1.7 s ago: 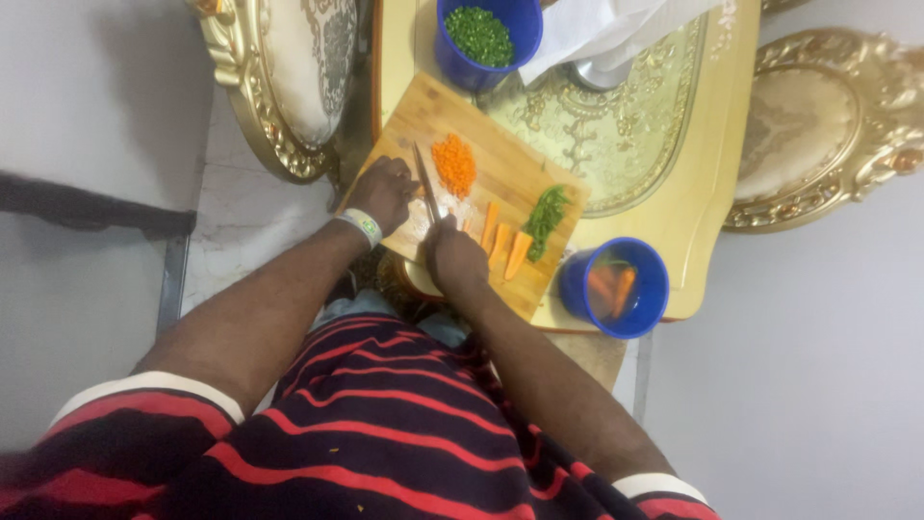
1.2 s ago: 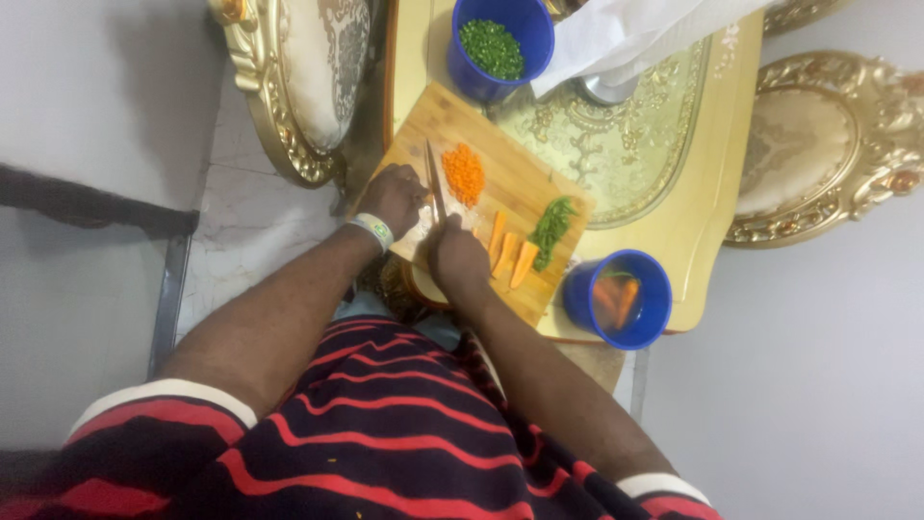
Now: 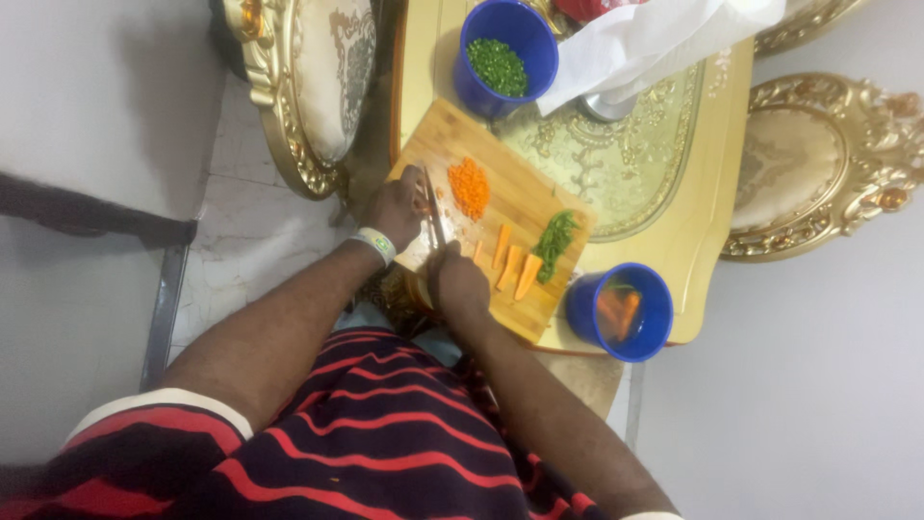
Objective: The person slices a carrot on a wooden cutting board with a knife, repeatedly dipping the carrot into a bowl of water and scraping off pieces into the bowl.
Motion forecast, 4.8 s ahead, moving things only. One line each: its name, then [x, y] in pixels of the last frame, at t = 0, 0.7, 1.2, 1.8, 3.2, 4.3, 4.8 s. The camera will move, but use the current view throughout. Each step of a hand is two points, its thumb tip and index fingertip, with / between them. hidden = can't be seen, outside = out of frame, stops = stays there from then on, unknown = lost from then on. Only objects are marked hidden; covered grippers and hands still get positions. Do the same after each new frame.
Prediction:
left hand: [424, 207]/[421, 185] [419, 212]/[418, 202] [424, 210]/[425, 200] [417, 203]/[421, 196] [417, 203]/[425, 190] [411, 203]/[415, 195] [402, 204]/[407, 192]
right hand: [438, 251]/[452, 253] [429, 248]/[446, 250] [424, 258]/[448, 254] [425, 255]/[442, 259] [421, 249]/[443, 248] [412, 248]/[433, 252] [411, 254]/[433, 254]

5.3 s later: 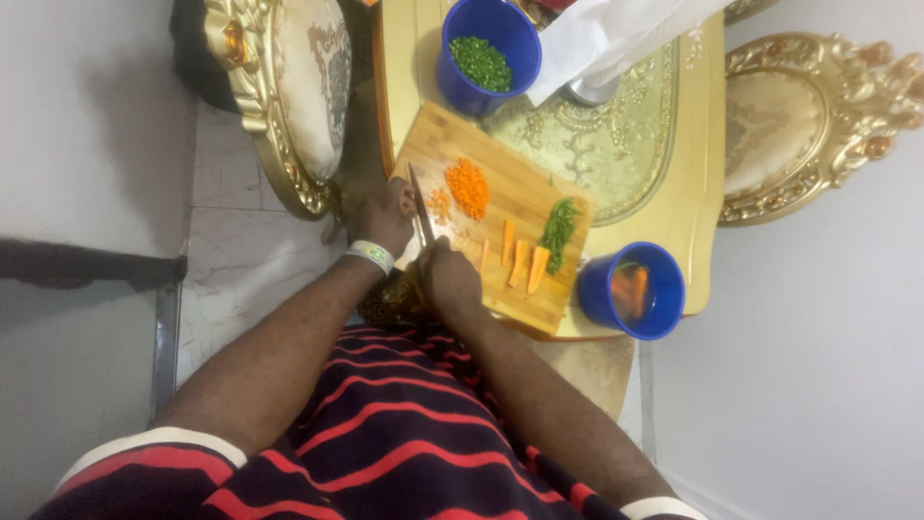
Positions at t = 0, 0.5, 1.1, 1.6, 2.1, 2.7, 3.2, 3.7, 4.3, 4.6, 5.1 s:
kitchen knife: [424, 222] [430, 226] [468, 221] [569, 307] [561, 316] [472, 250] [433, 248] [431, 246] [438, 283] [455, 302] [455, 280]
thin carrot strip: [484, 254] [484, 254] [491, 254] [497, 254] [501, 258] [420, 218] [417, 218] [422, 216] [424, 211] [426, 214] [419, 220]
left hand: [409, 204]/[412, 194] [411, 208]/[416, 198] [384, 218]/[380, 204] [499, 261]/[476, 246] [494, 258]/[480, 248] [414, 225]/[412, 232] [423, 220]/[419, 219] [418, 215]/[421, 216] [416, 212]/[421, 215] [429, 224]/[418, 220] [422, 225]/[412, 215]
right hand: [419, 253]/[438, 256] [426, 256]/[446, 257] [472, 244]/[486, 252] [558, 312]/[550, 333] [552, 321]/[543, 340] [467, 265]/[475, 278] [431, 267]/[442, 276] [421, 264]/[433, 272] [440, 306]/[443, 307] [453, 326]/[462, 334] [454, 304]/[466, 310]

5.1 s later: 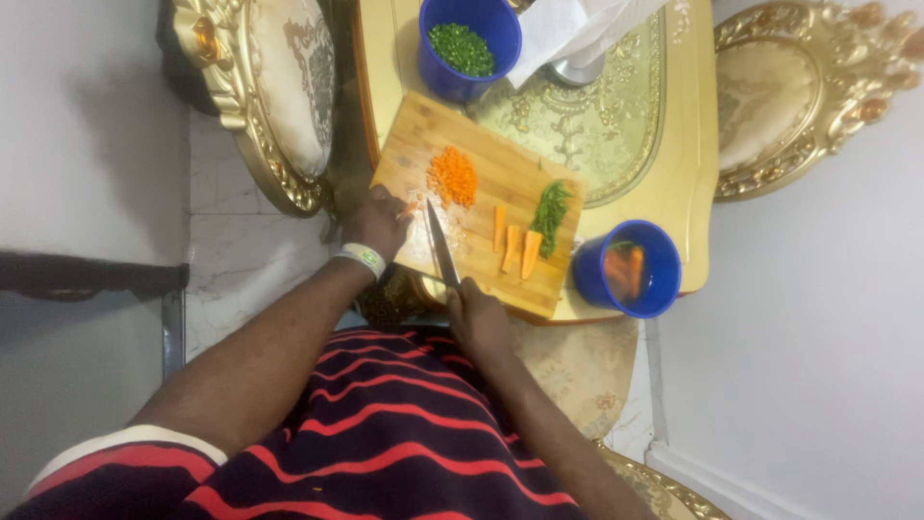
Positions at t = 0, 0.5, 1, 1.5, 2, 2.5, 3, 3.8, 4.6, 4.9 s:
kitchen knife: [448, 269] [434, 246] [430, 232] [430, 224] [427, 228] [427, 222] [425, 226] [425, 224] [420, 224] [416, 221]
right hand: [448, 292]/[461, 298] [437, 270]/[447, 274] [441, 257]/[449, 256] [438, 248]/[446, 254] [431, 255]/[442, 256] [431, 248]/[442, 254] [430, 248]/[441, 253] [429, 251]/[441, 255] [421, 245]/[434, 252] [419, 247]/[430, 252]

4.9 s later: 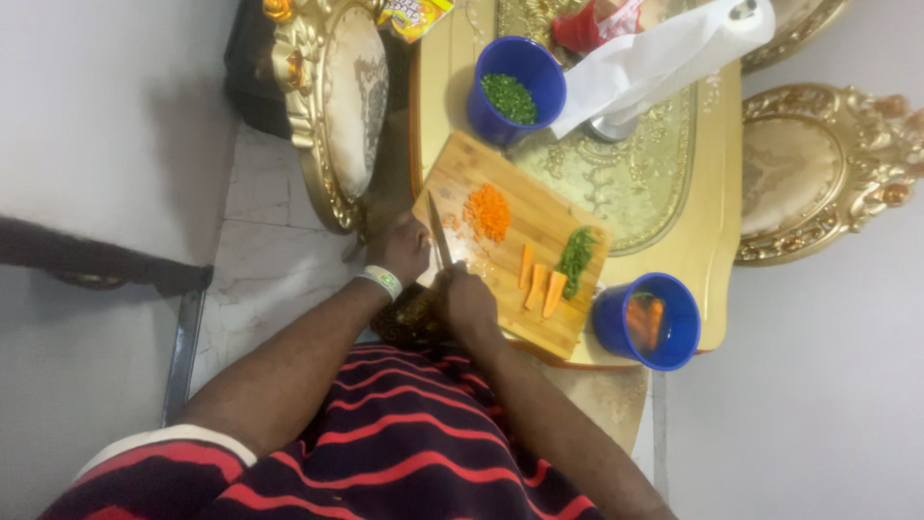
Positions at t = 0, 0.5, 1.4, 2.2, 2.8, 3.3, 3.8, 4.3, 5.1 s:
kitchen knife: [443, 251] [440, 262] [499, 324] [490, 298] [457, 257] [441, 260] [442, 248] [441, 258] [441, 295]
long carrot slice: [525, 264] [525, 264] [525, 264] [442, 220] [429, 219] [429, 229] stops
left hand: [425, 240]/[423, 242] [413, 225]/[410, 226] [505, 249]/[516, 252] [444, 231]/[442, 225] [428, 231]/[425, 226] [428, 239]/[429, 223] [436, 234]/[433, 228] [429, 238]/[431, 227] [423, 242]/[416, 228]
right hand: [444, 276]/[453, 282] [440, 280]/[449, 289] [496, 348]/[503, 355] [502, 322]/[507, 328] [455, 275]/[466, 283] [430, 285]/[446, 286] [425, 268]/[439, 270] [429, 279]/[442, 280] [424, 307]/[446, 320]

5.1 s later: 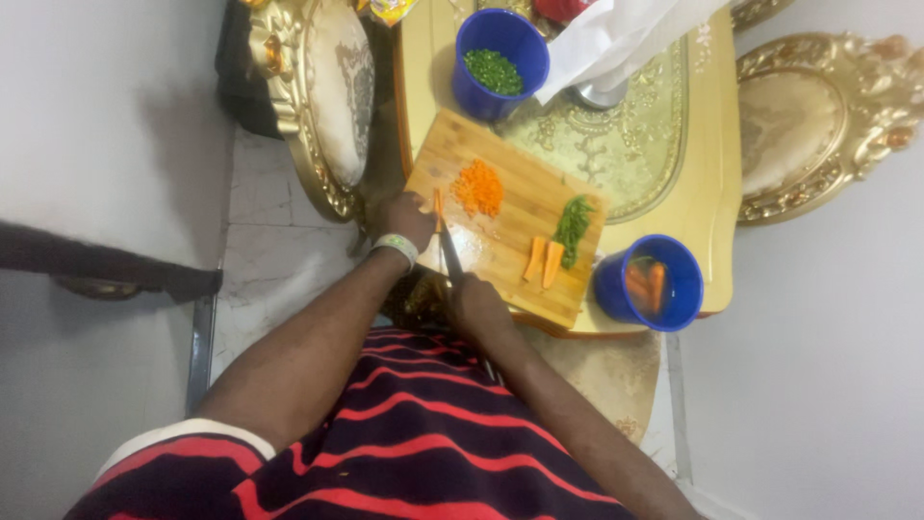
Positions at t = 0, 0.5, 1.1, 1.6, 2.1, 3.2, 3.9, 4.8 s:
kitchen knife: [453, 266] [463, 293] [445, 247] [436, 239] [436, 229] [443, 226] [442, 236] [468, 254]
right hand: [438, 278]/[461, 291] [468, 317]/[476, 326] [436, 267]/[455, 271] [432, 262]/[445, 262] [429, 251]/[443, 253] [441, 245]/[454, 249] [434, 257]/[447, 263] [465, 267]/[475, 278]

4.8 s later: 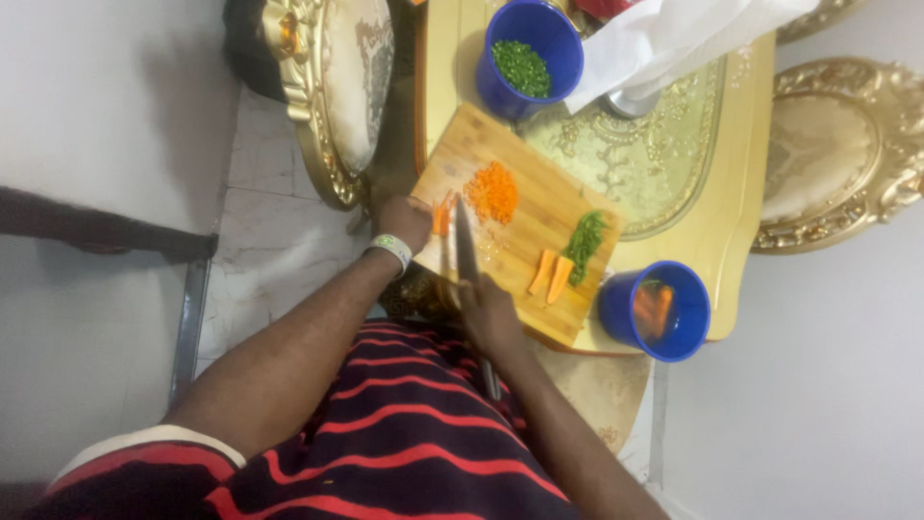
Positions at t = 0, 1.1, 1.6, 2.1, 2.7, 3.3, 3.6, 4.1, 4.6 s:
kitchen knife: [468, 267] [476, 272] [464, 264] [459, 264] [453, 258] [452, 251] [449, 253] [449, 253] [458, 251]
long carrot slice: [440, 220] [444, 228] [447, 229] [447, 219] [443, 219] [439, 239] [438, 240] [448, 230] [448, 226]
left hand: [426, 208]/[429, 212] [448, 238]/[435, 235] [444, 224]/[441, 223] [450, 224]/[439, 224] [444, 221]/[440, 223] stops
right hand: [464, 282]/[473, 292] [471, 288]/[481, 298] [463, 282]/[474, 291] [454, 284]/[468, 288] [444, 279]/[459, 280] [439, 279]/[457, 277] [440, 277]/[458, 277] [439, 277]/[454, 276] [448, 273]/[460, 277]

